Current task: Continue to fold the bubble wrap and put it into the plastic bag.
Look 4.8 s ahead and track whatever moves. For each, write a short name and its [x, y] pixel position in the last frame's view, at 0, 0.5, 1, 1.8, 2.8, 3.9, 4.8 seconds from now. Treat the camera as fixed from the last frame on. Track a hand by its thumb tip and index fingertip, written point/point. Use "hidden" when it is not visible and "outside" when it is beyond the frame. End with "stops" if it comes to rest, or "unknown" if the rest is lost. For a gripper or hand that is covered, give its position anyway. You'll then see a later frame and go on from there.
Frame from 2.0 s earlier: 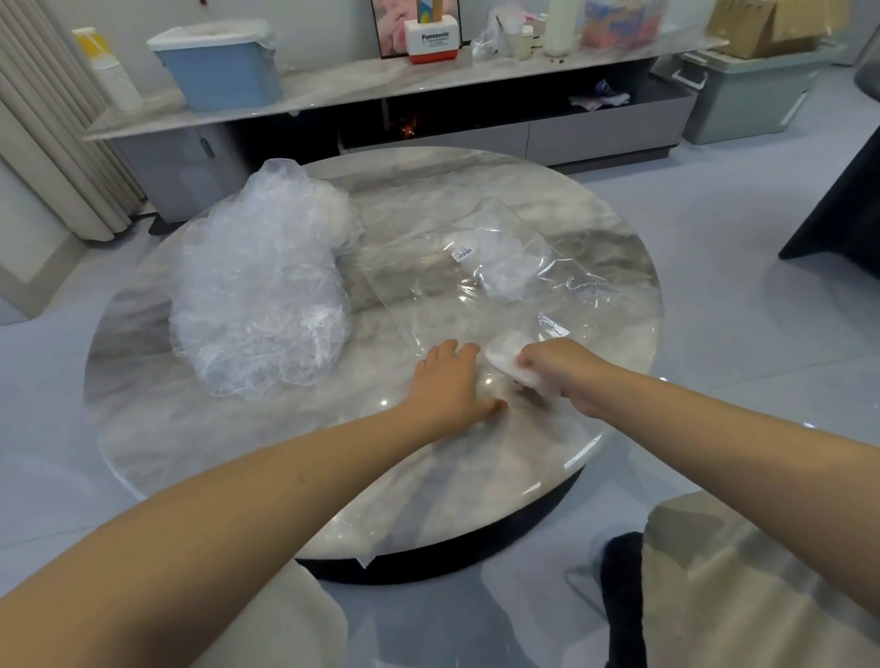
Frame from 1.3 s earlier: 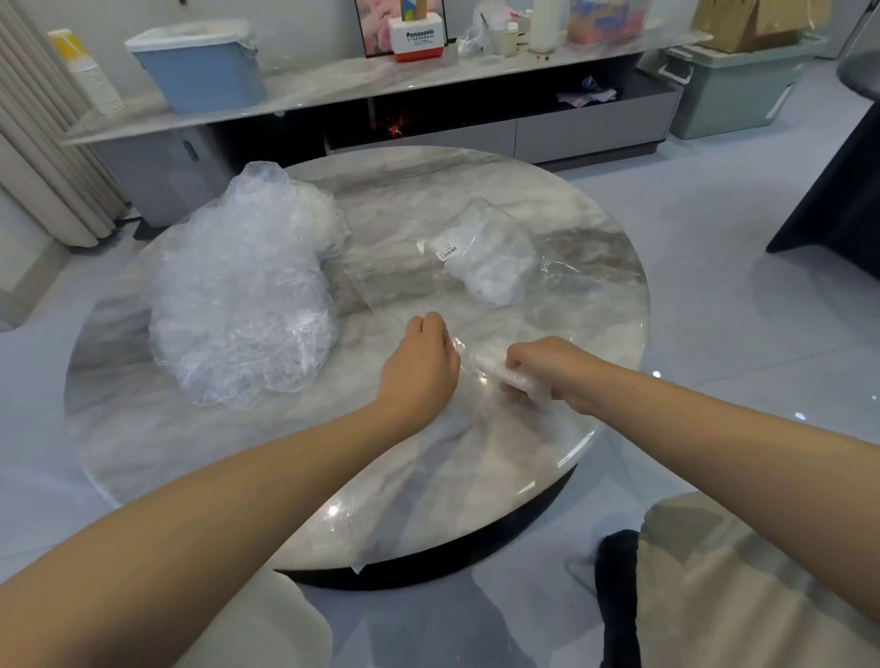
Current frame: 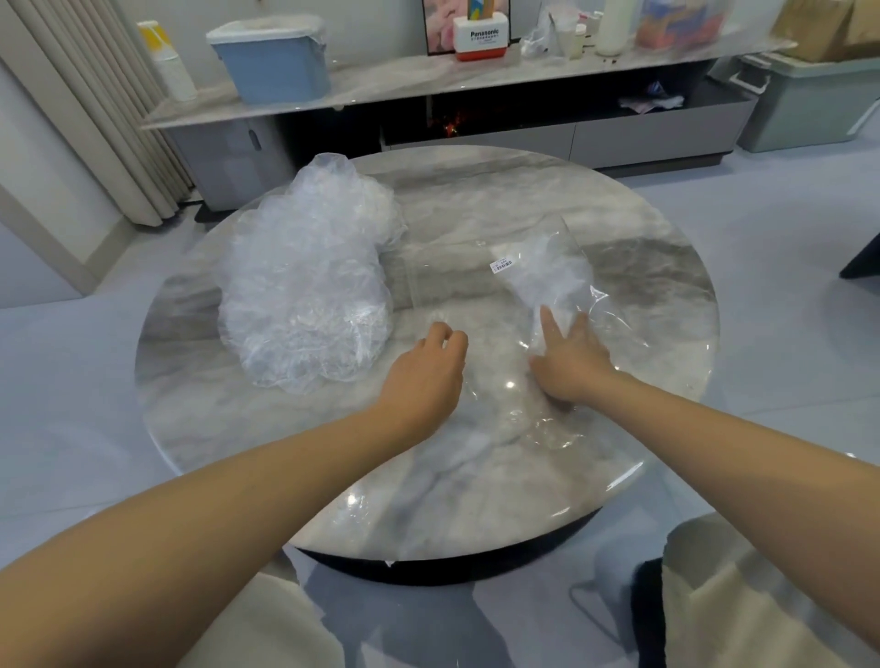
clear plastic bag: [520, 314] [542, 293] [543, 304] stops
piece of clear bubble wrap: [547, 325] [568, 318] stops
piece of clear bubble wrap: hidden hidden hidden [398, 417] [416, 474] stops
left hand: [446, 355]/[449, 350] [485, 342]/[474, 331] [384, 381]/[370, 327] [409, 419]/[405, 402] [364, 437]/[360, 452] [396, 513]/[415, 448] [444, 490]/[420, 498]
right hand: [532, 350]/[546, 304] [536, 363]/[530, 352] [449, 379]/[429, 342] [419, 425]/[426, 430] [459, 445]/[458, 451] [463, 488]/[453, 490] [417, 470]/[416, 434]

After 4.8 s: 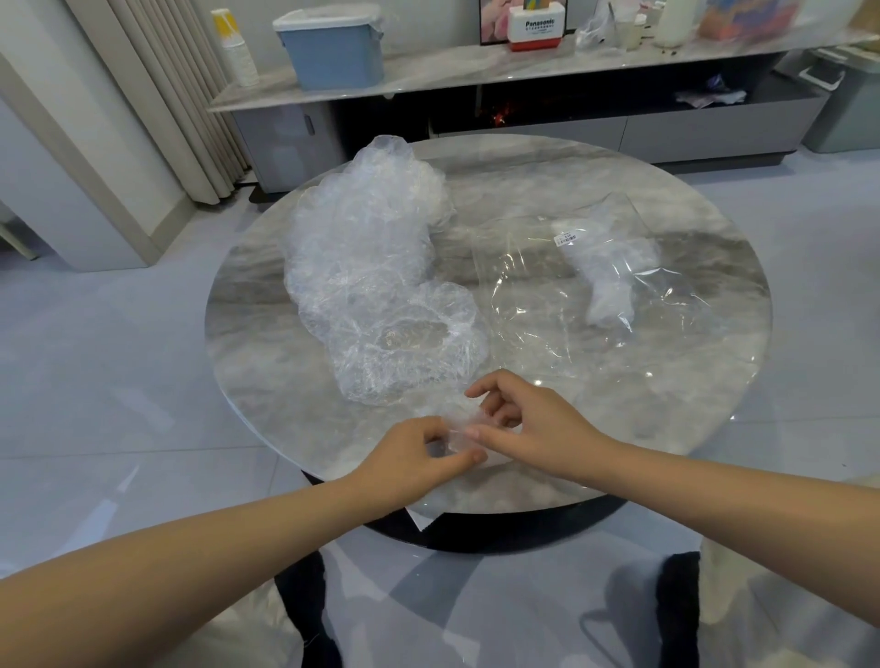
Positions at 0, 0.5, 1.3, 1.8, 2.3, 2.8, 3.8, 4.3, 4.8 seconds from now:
piece of clear bubble wrap: [463, 432] [461, 429] [478, 447] [473, 452] [464, 432] [459, 439] [455, 432] [488, 419] [557, 358]
left hand: [485, 449]/[461, 456] [442, 417]/[423, 405] [466, 489]/[483, 426] [482, 463]/[468, 459] [454, 432]/[447, 417] [442, 462]/[457, 422] [448, 432]/[432, 391] [469, 416]/[461, 405] [531, 349]/[529, 336]
right hand: [462, 428]/[463, 395] [475, 430]/[483, 419] [494, 484]/[482, 449] [481, 442]/[486, 443] [460, 427]/[471, 404] [474, 452]/[472, 421] [467, 438]/[455, 407] [481, 399]/[492, 354] [557, 348]/[579, 358]

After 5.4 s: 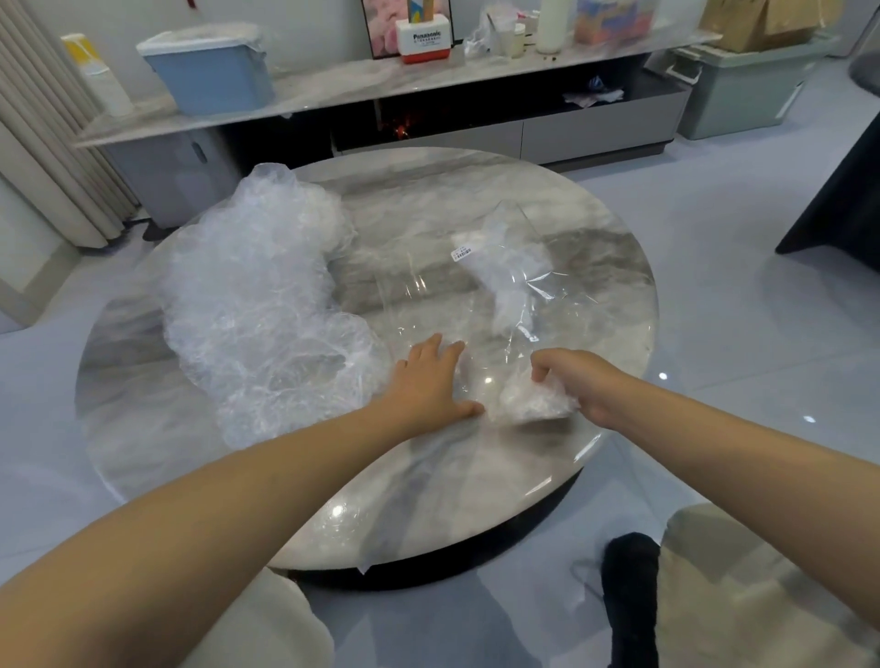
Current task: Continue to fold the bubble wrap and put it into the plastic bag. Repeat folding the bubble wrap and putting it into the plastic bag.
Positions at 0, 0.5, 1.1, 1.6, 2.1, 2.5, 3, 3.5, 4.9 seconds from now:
clear plastic bag: [488, 296] [486, 292] [484, 292] [458, 307] [457, 308] [469, 302] [482, 293] [495, 299] [495, 299]
piece of clear bubble wrap: [533, 394] [531, 392] [524, 385] [504, 344] [511, 309] [526, 310] [529, 324] stops
piece of clear bubble wrap: [303, 376] [303, 376] [303, 376] [303, 376] [303, 376] [303, 376] [303, 376] [303, 376] [301, 442]
left hand: [480, 404]/[460, 336] [484, 381]/[458, 335] [460, 325]/[449, 333] [460, 329]/[453, 343] [469, 356]/[458, 355] [435, 359]/[435, 339] [451, 345]/[445, 330] [433, 380]/[419, 348] [273, 432]/[280, 429]
right hand: [535, 379]/[545, 377] [531, 373]/[531, 374] [532, 365]/[502, 343] [521, 351]/[524, 352] [512, 310]/[514, 308] [513, 337]/[508, 319] [500, 353]/[515, 351] [445, 386]/[456, 351] [332, 426]/[319, 421]

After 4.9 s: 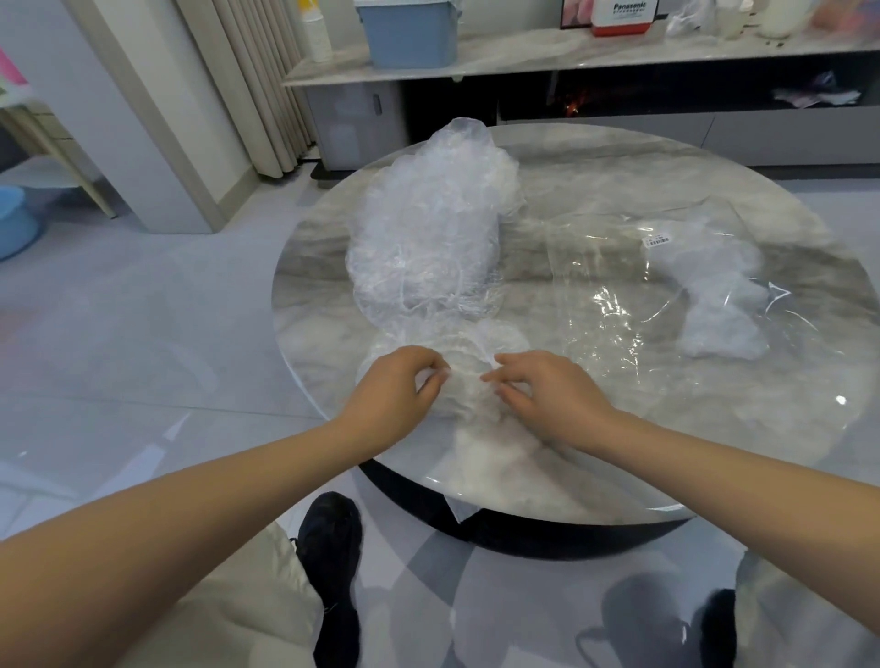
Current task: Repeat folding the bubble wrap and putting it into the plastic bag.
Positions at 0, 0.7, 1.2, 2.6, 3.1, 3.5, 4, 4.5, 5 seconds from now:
piece of clear bubble wrap: [465, 383] [463, 409] [452, 412] [494, 435] [510, 432] [506, 442] [502, 450] [496, 439] [490, 422]
piece of clear bubble wrap: [443, 351] [485, 375] stops
left hand: [442, 366]/[445, 366] [422, 388]/[421, 396] [436, 393]/[421, 387] [483, 403]/[470, 405] [493, 426]/[507, 399] [499, 503]/[530, 441] [512, 494]/[505, 436] [490, 431]/[468, 450] [467, 429]/[473, 415]
right hand: [493, 377]/[478, 369] [502, 401]/[496, 406] [481, 431]/[458, 406] [522, 410]/[503, 409] [520, 436]/[511, 390] [539, 453]/[503, 433] [523, 455]/[531, 464] [511, 437]/[499, 424] [506, 423]/[498, 407]

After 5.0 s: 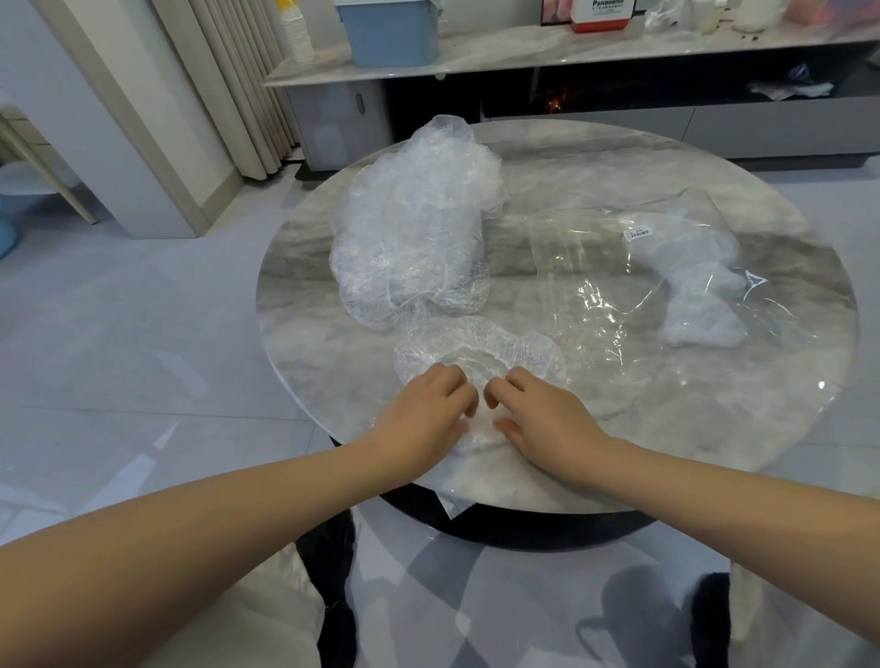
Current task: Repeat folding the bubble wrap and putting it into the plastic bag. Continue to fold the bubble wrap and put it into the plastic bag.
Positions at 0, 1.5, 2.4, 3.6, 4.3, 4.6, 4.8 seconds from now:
clear plastic bag: [657, 287] [657, 287] [657, 287] [626, 290] [586, 303] [607, 289] [606, 279]
piece of clear bubble wrap: [481, 416] [615, 358] [687, 400] [682, 333] [654, 294] [659, 282] [659, 282]
left hand: [458, 423]/[464, 409] [587, 346]/[573, 366] [624, 384]/[627, 309] [638, 345]/[629, 351] [615, 367]/[609, 359] [523, 378]/[556, 343] [568, 318]/[576, 313]
right hand: [497, 416]/[489, 400] [614, 341]/[615, 343] [687, 380]/[693, 382] [673, 314]/[675, 324] [661, 303]/[649, 299] [666, 331]/[668, 325] [676, 337]/[681, 329]

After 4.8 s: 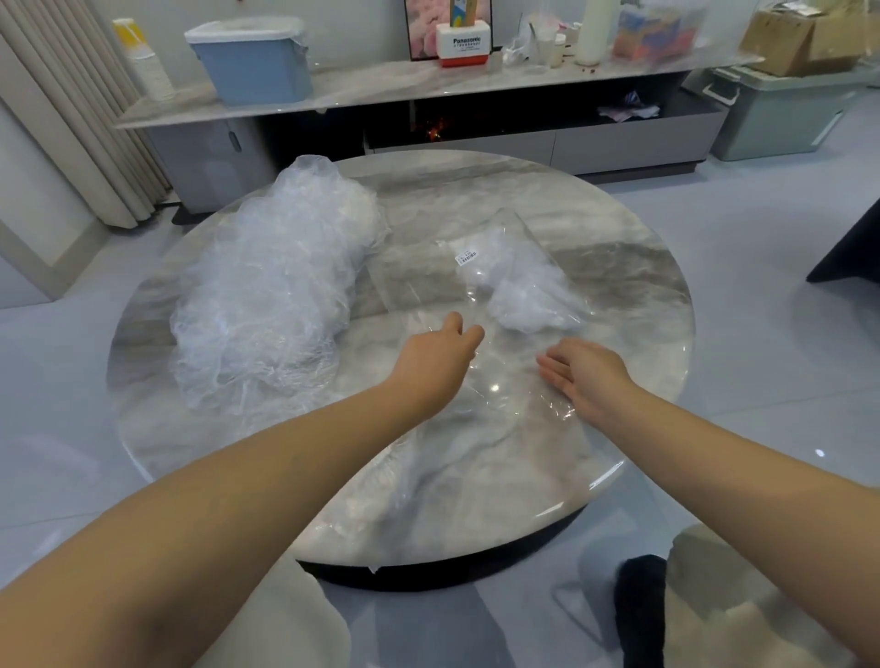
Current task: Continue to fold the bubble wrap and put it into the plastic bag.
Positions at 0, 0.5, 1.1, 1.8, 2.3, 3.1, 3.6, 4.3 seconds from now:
clear plastic bag: [481, 306] [499, 299] stops
piece of clear bubble wrap: [333, 461] [333, 461] [313, 474] [312, 496] [285, 511] [311, 493] [295, 517] [307, 512]
left hand: [452, 349]/[458, 344] [491, 378]/[473, 348] [388, 458]/[363, 424] [365, 506]/[370, 495] [305, 471]/[301, 490] [290, 473]/[294, 426] [337, 526]/[336, 443] [326, 513]/[346, 483]
right hand: [550, 354]/[553, 346] [532, 360]/[530, 344] [431, 415]/[422, 401] [405, 528]/[382, 474] [352, 446]/[388, 458] [384, 439]/[385, 401] [366, 499]/[349, 431] [384, 511]/[353, 476]

